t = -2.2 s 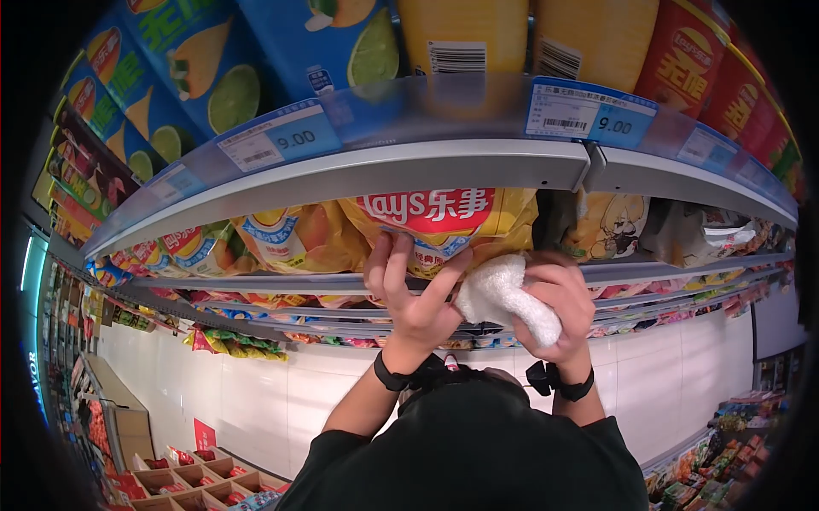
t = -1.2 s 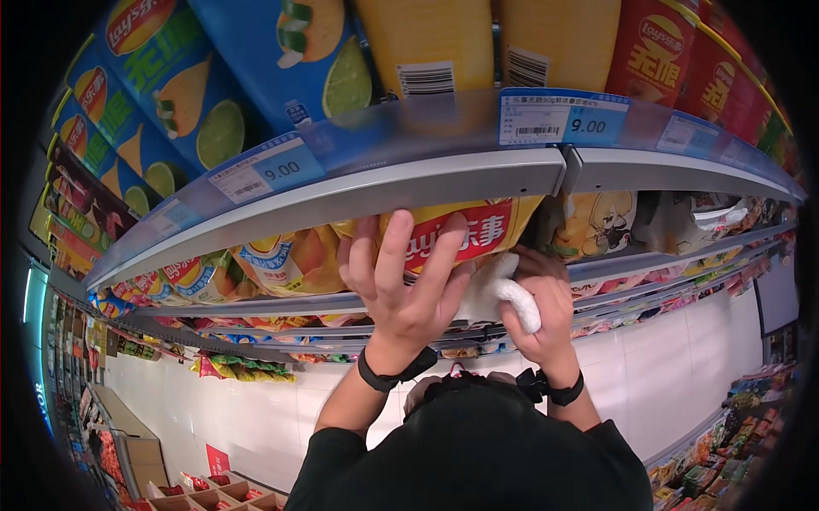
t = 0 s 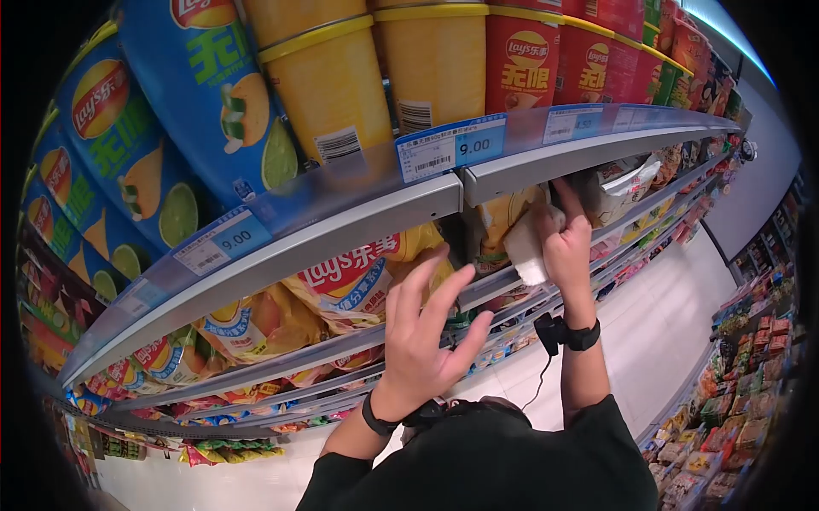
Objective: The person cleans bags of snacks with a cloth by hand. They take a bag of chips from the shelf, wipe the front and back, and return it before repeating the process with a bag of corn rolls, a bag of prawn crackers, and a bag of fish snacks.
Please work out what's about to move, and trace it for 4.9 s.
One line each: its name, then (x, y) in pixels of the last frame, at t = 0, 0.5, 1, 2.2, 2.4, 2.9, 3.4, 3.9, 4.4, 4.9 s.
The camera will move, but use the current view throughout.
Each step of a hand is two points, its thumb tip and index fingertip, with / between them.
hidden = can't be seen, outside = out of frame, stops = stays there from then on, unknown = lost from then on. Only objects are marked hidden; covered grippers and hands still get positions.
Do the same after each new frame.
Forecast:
white cloth: (530, 243) (533, 248) (525, 297) (620, 395) (644, 397) outside (596, 510) outside (628, 485) outside
white corn roll bag: (505, 224) (503, 227) (533, 234) (546, 412) (564, 442) (548, 475) outside outside outside outside
left hand: (482, 321)/(468, 279) (486, 308)/(453, 248) (496, 313)/(452, 244) (551, 431)/(522, 411) (569, 458)/(539, 442) (551, 501)/(524, 492) outside/(547, 502) outside outside outside
right hand: (544, 209)/(554, 177) (545, 214)/(542, 216) (549, 270)/(550, 272) (632, 381)/(624, 364) (646, 401)/(656, 370) outside outside/(603, 500) outside (634, 481)/(644, 468) outside

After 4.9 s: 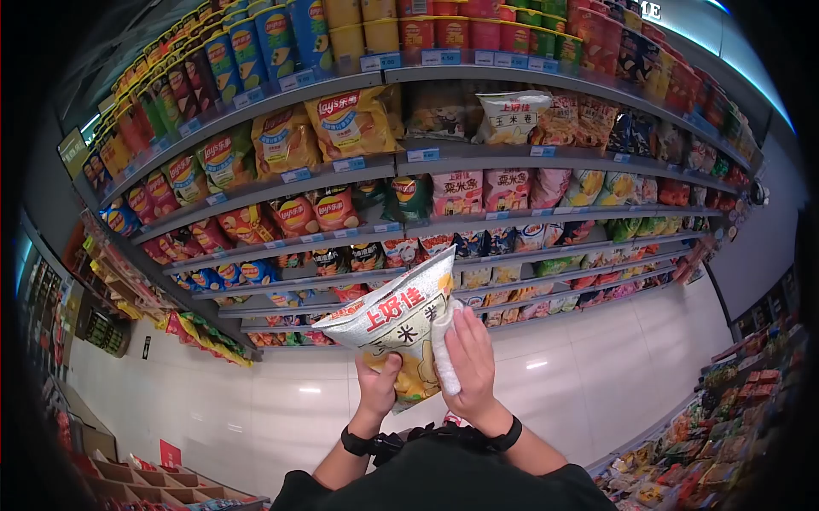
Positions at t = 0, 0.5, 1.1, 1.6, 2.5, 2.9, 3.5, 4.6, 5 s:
white cloth: (445, 347) (450, 345) (434, 369) (436, 375) (439, 388) (484, 333) (444, 351) (479, 322) (449, 342)
white corn roll bag: (399, 330) (386, 316) (415, 322) (445, 365) (390, 343) (423, 374) (390, 335) (424, 336) (407, 325)
left hand: (395, 354)/(380, 329) (380, 343)/(363, 321) (407, 347)/(393, 324) (426, 382)/(415, 345) (365, 344)/(396, 317) (403, 371)/(416, 342) (389, 325)/(411, 308) (407, 326)/(391, 302) (397, 317)/(373, 295)
right hand: (437, 361)/(444, 326) (449, 363)/(442, 343) (435, 386)/(419, 372) (482, 343)/(475, 322) (440, 409)/(423, 381) (470, 347)/(476, 309) (435, 370)/(433, 333) (472, 331)/(474, 299) (441, 360)/(436, 330)

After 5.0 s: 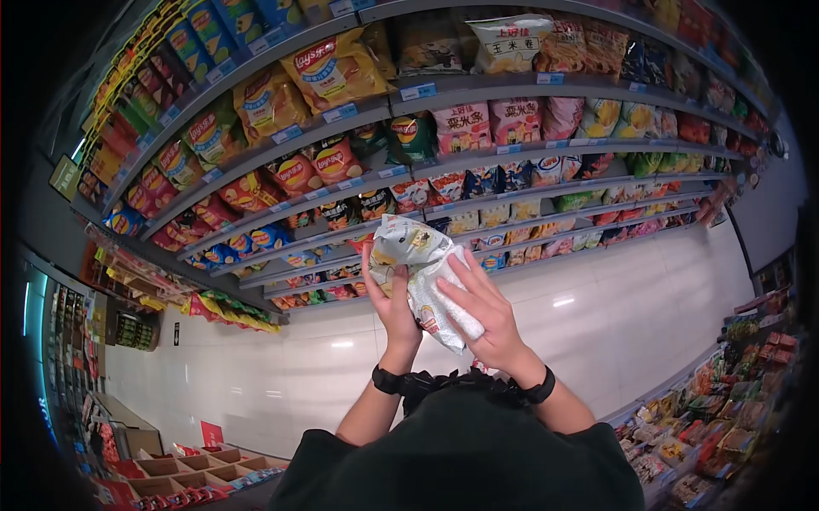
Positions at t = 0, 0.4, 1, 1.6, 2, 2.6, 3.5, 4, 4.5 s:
white cloth: (457, 294) (468, 312) (565, 242) (532, 188) (498, 120) (470, 64) (513, 76) (525, 74) (528, 78)
white corn roll bag: (416, 275) (415, 259) (495, 204) (464, 147) (439, 74) (418, 53) stops
left hand: (402, 268)/(375, 246) (390, 249)/(362, 233) (477, 216)/(426, 192) (463, 150)/(432, 133) (421, 65)/(394, 57) (412, 63)/(380, 46) (402, 90)/(397, 79) (425, 84)/(419, 73) (497, 51)/(478, 31)
right hand: (450, 314)/(440, 282) (464, 330)/(449, 301) (539, 249)/(556, 218) (514, 186)/(520, 167) (489, 107)/(487, 102) (452, 65)/(468, 54) (510, 70)/(536, 56) (517, 59)/(541, 53) (521, 66)/(534, 55)

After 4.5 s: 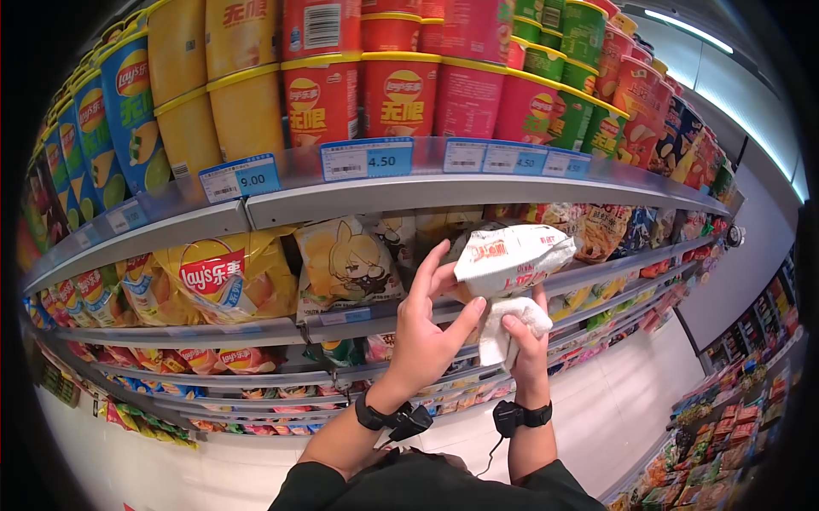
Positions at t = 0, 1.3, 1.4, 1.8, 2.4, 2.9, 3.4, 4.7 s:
white cloth: (512, 327) (596, 471) (599, 474) (606, 442) (636, 360) (582, 396) (595, 385) (592, 394)
white corn roll bag: (512, 262) (558, 466) (563, 466) (581, 436) (572, 384) (568, 360) (588, 372) (551, 371)
left hand: (482, 306)/(455, 250) (561, 454)/(542, 433) (569, 451)/(550, 431) (592, 427)/(570, 399) (575, 389)/(555, 363) (564, 367)/(549, 353) (577, 392)/(564, 365) (550, 388)/(522, 371)
right hand: (508, 319)/(525, 274) (595, 472)/(576, 463) (599, 471)/(581, 461) (605, 431)/(597, 422) (641, 360)/(638, 348) (581, 409)/(580, 388) (591, 400)/(592, 377) (587, 400)/(590, 375)

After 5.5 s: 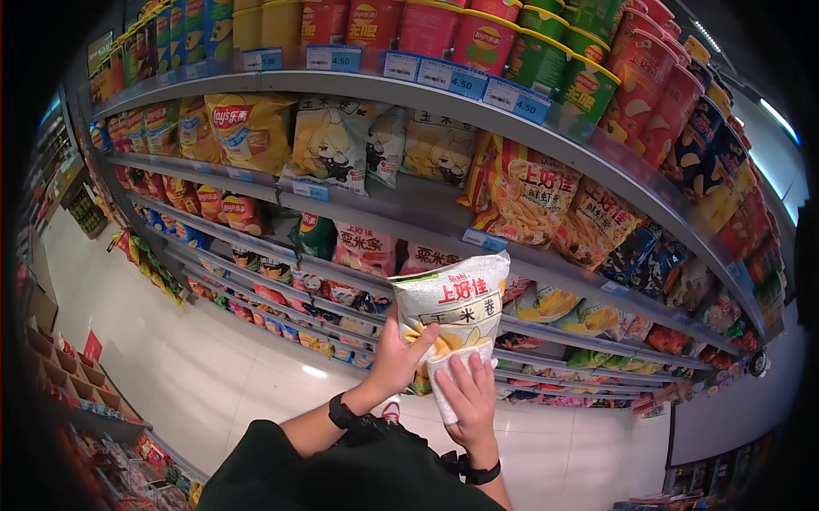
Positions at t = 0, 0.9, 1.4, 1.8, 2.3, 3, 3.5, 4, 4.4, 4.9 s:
white cloth: (454, 381) (445, 385) (502, 381) (495, 377) (471, 377) (469, 367) (451, 377) (470, 370) (482, 365) (477, 367)
white corn roll bag: (450, 317) (456, 328) (453, 349) (476, 323) (430, 320) (415, 335) (412, 349) (466, 348) (433, 339) (408, 170)
left hand: (437, 329)/(420, 297) (440, 344)/(419, 300) (431, 350)/(420, 310) (448, 371)/(422, 308) (405, 334)/(426, 321) (381, 325)/(412, 323) (400, 344)/(403, 327) (423, 366)/(412, 318) (416, 369)/(411, 328) (404, 186)/(384, 149)
right hand: (445, 393)/(446, 370) (438, 399)/(433, 380) (476, 396)/(487, 348) (453, 379)/(501, 339) (451, 382)/(463, 357) (454, 374)/(471, 340) (430, 385)/(451, 345) (480, 375)/(465, 354) (461, 368)/(476, 346) (477, 366)/(484, 352)

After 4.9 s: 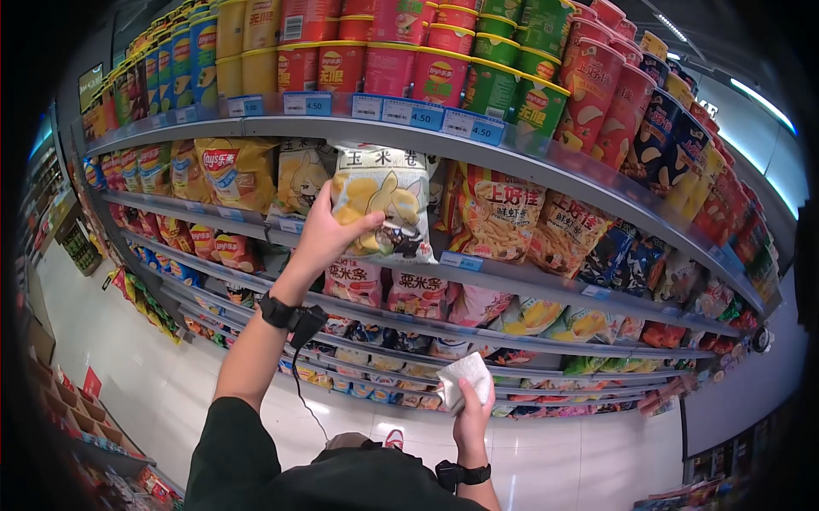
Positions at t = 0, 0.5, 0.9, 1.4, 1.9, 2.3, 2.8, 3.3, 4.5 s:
white cloth: (465, 381) (478, 392) (479, 396) (491, 411) (568, 449) (529, 443) (520, 467) (512, 505) (562, 454)
orange prawn cracker bag: (496, 215) (496, 215) (496, 215) (542, 238) (546, 414) (495, 412) (468, 439) (463, 471) (555, 437)
left hand: (378, 217)/(358, 184) (389, 205)/(368, 171) (453, 232)/(441, 195) (530, 231)/(517, 207) (533, 406)/(532, 388) (505, 384)/(498, 362) (461, 460)/(467, 417) (446, 497)/(464, 454) (534, 467)/(539, 424)
right hand: (464, 379)/(471, 365) (478, 388)/(484, 376) (479, 392)/(486, 382) (490, 410)/(500, 400) (562, 432)/(569, 411) (501, 441)/(537, 407) (495, 468)/(518, 436) (481, 499)/(510, 476) (547, 460)/(567, 439)

